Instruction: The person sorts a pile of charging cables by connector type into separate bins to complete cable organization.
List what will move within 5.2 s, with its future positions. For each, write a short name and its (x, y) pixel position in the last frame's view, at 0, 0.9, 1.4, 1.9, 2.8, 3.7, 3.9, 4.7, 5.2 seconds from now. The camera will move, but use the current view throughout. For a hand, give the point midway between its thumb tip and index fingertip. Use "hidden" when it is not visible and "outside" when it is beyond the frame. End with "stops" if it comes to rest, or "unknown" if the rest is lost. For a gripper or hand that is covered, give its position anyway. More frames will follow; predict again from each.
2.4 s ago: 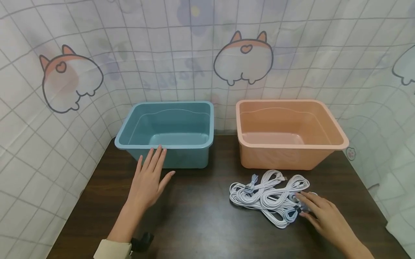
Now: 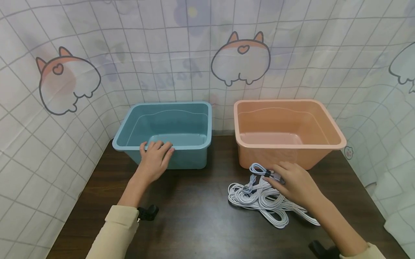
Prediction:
small blue coiled cable with black strap: (267, 173) (249, 158) (243, 148) (229, 138) (204, 119) (186, 108) (189, 139) hidden hidden
right hand: (261, 172) (247, 159) (240, 150) (228, 140) (203, 122) (186, 111) (185, 111) (209, 129) (227, 148)

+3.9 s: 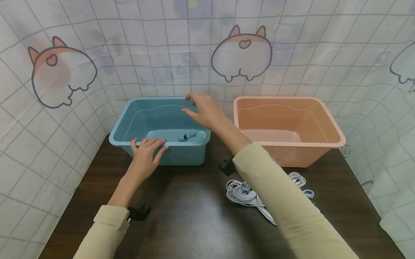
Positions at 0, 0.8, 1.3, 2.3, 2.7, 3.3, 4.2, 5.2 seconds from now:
small blue bundled cable with silver plugs: (248, 183) (248, 183) (248, 183) (248, 183) (248, 183) (245, 181) (240, 179) (237, 172)
right hand: (184, 107) (209, 126) (227, 145) (244, 179) (244, 182) (241, 181) (235, 177) (233, 171)

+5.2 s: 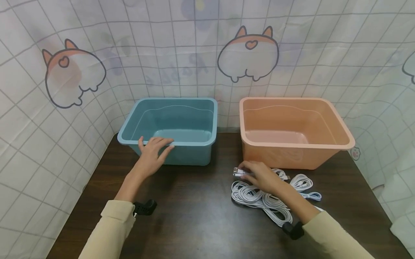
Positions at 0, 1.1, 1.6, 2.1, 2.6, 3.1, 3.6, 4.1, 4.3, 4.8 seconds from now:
small blue bundled cable with silver plugs: (243, 173) (227, 156) (222, 146) (216, 134) (211, 125) (203, 114) (191, 109) (191, 131) (191, 140) (191, 140)
right hand: (238, 171) (225, 155) (219, 145) (214, 135) (210, 126) (202, 116) (190, 112) (184, 109) (189, 112) (203, 122)

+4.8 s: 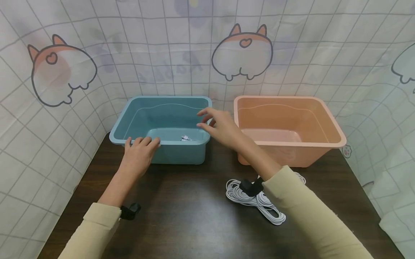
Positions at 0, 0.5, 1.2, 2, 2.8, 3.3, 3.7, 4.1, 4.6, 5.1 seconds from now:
small light-blue coiled cable: (301, 194) (301, 194) (301, 194) (301, 194) (301, 194) (298, 194) (295, 195) (295, 192) (293, 189) (289, 183)
right hand: (198, 121) (213, 137) (234, 154) (280, 176) (289, 192) (289, 191) (290, 191) (291, 190) (289, 185) (286, 180)

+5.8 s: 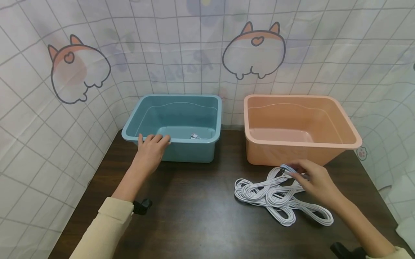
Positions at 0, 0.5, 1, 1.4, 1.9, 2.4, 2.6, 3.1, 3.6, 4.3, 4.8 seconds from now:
small light-blue coiled cable: (290, 170) (273, 160) (262, 154) (253, 147) (238, 136) (231, 127) (226, 125) (215, 117) (203, 110) hidden hidden
right hand: (284, 169) (267, 160) (257, 152) (248, 145) (234, 135) (226, 127) (223, 124) (210, 117) (199, 111) (195, 108) (215, 120)

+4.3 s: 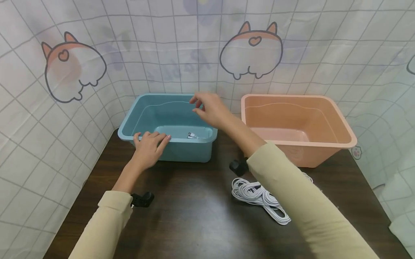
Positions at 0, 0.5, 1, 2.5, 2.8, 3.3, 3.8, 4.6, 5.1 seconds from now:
left hand: (171, 138) (171, 136) (183, 134) (235, 140) (245, 140) (252, 142) stops
right hand: (192, 108) (212, 120) (234, 141) (279, 180) (278, 186) (277, 191) (274, 192) (279, 193) (282, 190)

